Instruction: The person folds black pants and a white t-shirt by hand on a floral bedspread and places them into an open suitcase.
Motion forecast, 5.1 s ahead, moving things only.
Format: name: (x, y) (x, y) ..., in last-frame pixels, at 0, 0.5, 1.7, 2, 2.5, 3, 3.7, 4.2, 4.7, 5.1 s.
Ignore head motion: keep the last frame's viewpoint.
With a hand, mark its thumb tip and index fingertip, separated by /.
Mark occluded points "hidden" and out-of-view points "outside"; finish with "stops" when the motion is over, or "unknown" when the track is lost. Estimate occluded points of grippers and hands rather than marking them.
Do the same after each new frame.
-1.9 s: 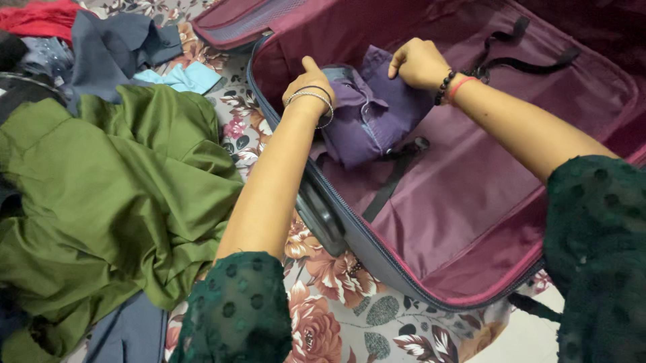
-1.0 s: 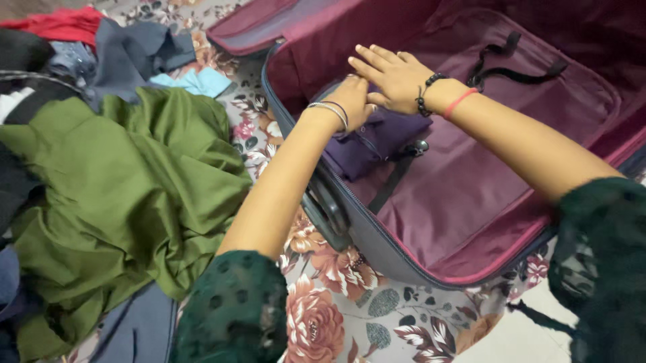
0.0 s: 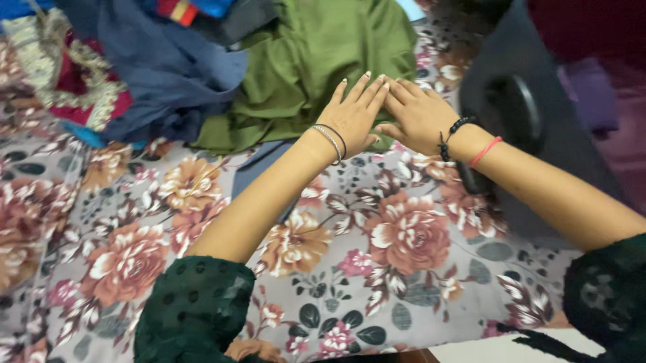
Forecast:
black pants: (242, 20) (242, 20) (242, 20) (242, 20) (242, 20) (240, 5) (185, 66) (205, 123) (178, 119) (178, 119)
navy blue garment: (167, 79) (167, 79) (159, 145) (151, 137) (91, 115) (41, 169) stops
blue garment with red and gold stripes: (197, 8) (197, 8) (197, 8) (197, 8) (197, 8) (197, 8) (115, 65) (85, 106) (93, 110) (121, 112)
gray garment: hidden hidden (108, 6) (108, 6) (108, 6) (108, 6) outside outside outside outside
left hand: (374, 139)/(384, 83) (265, 125)/(257, 79) (136, 199)/(97, 175) (193, 202)/(199, 158) (202, 105)/(185, 90) (244, 66)/(211, 9) (176, 151)/(169, 120) (173, 114)/(116, 70) (168, 90)/(115, 36) (60, 26)/outside
right hand: (382, 131)/(383, 88) (277, 122)/(268, 82) (216, 174)/(192, 154) (239, 145)/(218, 122) (265, 35)/outside (248, 20)/(254, 23) (201, 11)/(198, 14) (253, 112)/(249, 97) (200, 64)/(200, 19) outside

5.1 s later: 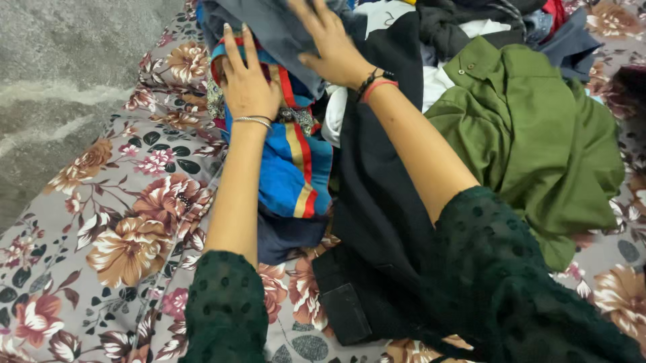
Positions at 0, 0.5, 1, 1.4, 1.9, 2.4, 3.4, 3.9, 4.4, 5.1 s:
black pants: (382, 202) (382, 202) (412, 228) (520, 330) (521, 321) (523, 337) outside (390, 331) outside outside
blue garment with red and gold stripes: (288, 156) (272, 178) stops
gray garment: (278, 35) (291, 94) stops
left hand: (274, 72)/(247, 29) (321, 164)/(318, 164) (368, 290)/(325, 232) (352, 293)/(338, 258) (389, 257)/(361, 230) (384, 280)/(359, 239) (296, 285)/(293, 247) outside/(527, 354) outside (453, 314)/(459, 282)
right hand: (311, 57)/(301, 8) (370, 120)/(393, 74) (409, 145)/(405, 137) outside (571, 341)/(583, 345) (557, 346)/(567, 351) outside (618, 337)/(630, 304) outside outside

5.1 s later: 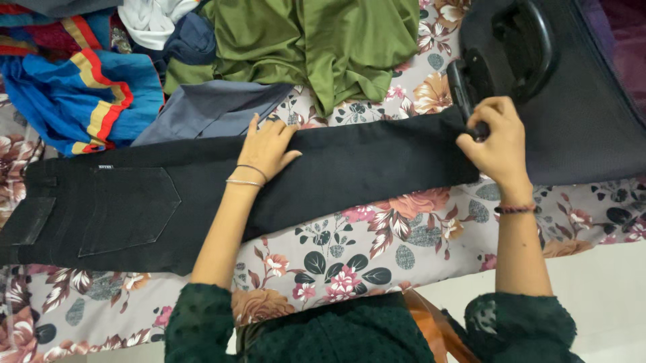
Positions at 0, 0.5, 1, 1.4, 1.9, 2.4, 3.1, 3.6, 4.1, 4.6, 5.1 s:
black pants: (268, 187) (260, 191) (256, 182) (251, 186) (245, 184) (250, 180) (251, 178) (234, 162) (219, 187) (192, 197) (190, 197)
left hand: (299, 153)/(294, 125) (286, 147)/(273, 140) (264, 128)/(253, 124) (267, 136)/(257, 122) (259, 141)/(248, 135) (262, 128)/(250, 128) (254, 134)/(250, 124) (264, 224)/(259, 179) (193, 263)/(193, 223) (158, 275)/(157, 260) (159, 293)/(157, 279)
right hand: (465, 140)/(474, 131) (449, 109)/(470, 113) (476, 115)/(481, 104) (443, 116)/(453, 107) (430, 151)/(421, 142) (440, 102)/(453, 88) (439, 106)/(457, 121) (439, 103)/(452, 89) (238, 241)/(215, 227) (203, 227)/(196, 226) (196, 269)/(181, 259)

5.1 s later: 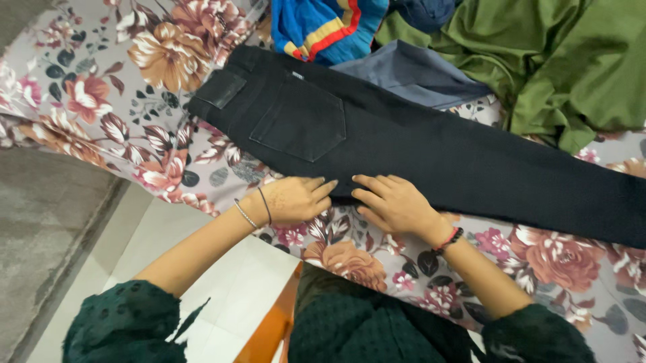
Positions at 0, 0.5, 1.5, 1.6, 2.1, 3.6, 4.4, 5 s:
black pants: (394, 146) (408, 159) (404, 149) (403, 146) (374, 154) (398, 144) (399, 149) (399, 152)
left hand: (321, 208)/(325, 196) (247, 98)/(217, 96) (218, 90)/(196, 61) (251, 98)/(246, 65) (304, 95)/(300, 79) (424, 209)/(446, 170) (525, 210)/(547, 194) (551, 205)/(566, 169)
right hand: (360, 208)/(355, 193) (312, 165)/(303, 140) (314, 158)/(314, 125) (317, 157)/(319, 124) (395, 113)/(399, 105) (546, 200)/(569, 172) outside outside

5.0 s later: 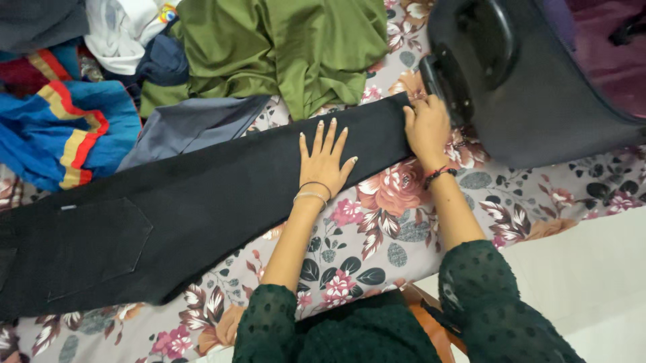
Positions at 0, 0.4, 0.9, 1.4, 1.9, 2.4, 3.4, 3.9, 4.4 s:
left hand: (355, 160)/(344, 128) (357, 159)/(347, 128) (354, 158)/(345, 126) (355, 156)/(344, 124) (350, 160)/(333, 126) (334, 168)/(313, 131) (189, 231)/(159, 204) (117, 268)/(60, 257) (42, 288)/outside
right hand: (408, 108)/(415, 103) (400, 105)/(412, 107) (404, 102)/(415, 104) (406, 128)/(411, 96) (357, 137)/(364, 108) (331, 147)/(327, 123) (225, 210)/(215, 182) (172, 247)/(152, 225) (118, 329)/(77, 312)

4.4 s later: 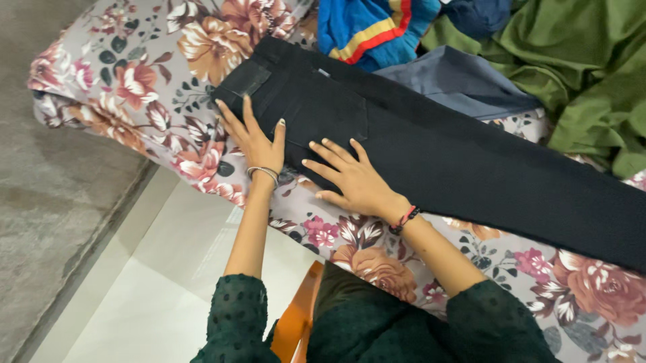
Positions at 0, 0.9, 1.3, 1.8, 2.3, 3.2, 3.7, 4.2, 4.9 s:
left hand: (283, 123)/(244, 96) (265, 108)/(248, 78) (280, 118)/(270, 96) (286, 119)/(270, 92) (349, 218)/(340, 202) (410, 188)/(423, 160) (422, 202)/(427, 159) (478, 191)/(479, 153) (533, 200)/(541, 157)
right hand: (318, 199)/(306, 163) (312, 203)/(304, 164) (336, 140)/(341, 105) (374, 144)/(383, 111) (399, 180)/(404, 149) (409, 195)/(410, 168) (527, 189)/(545, 164) (538, 197)/(559, 172) outside

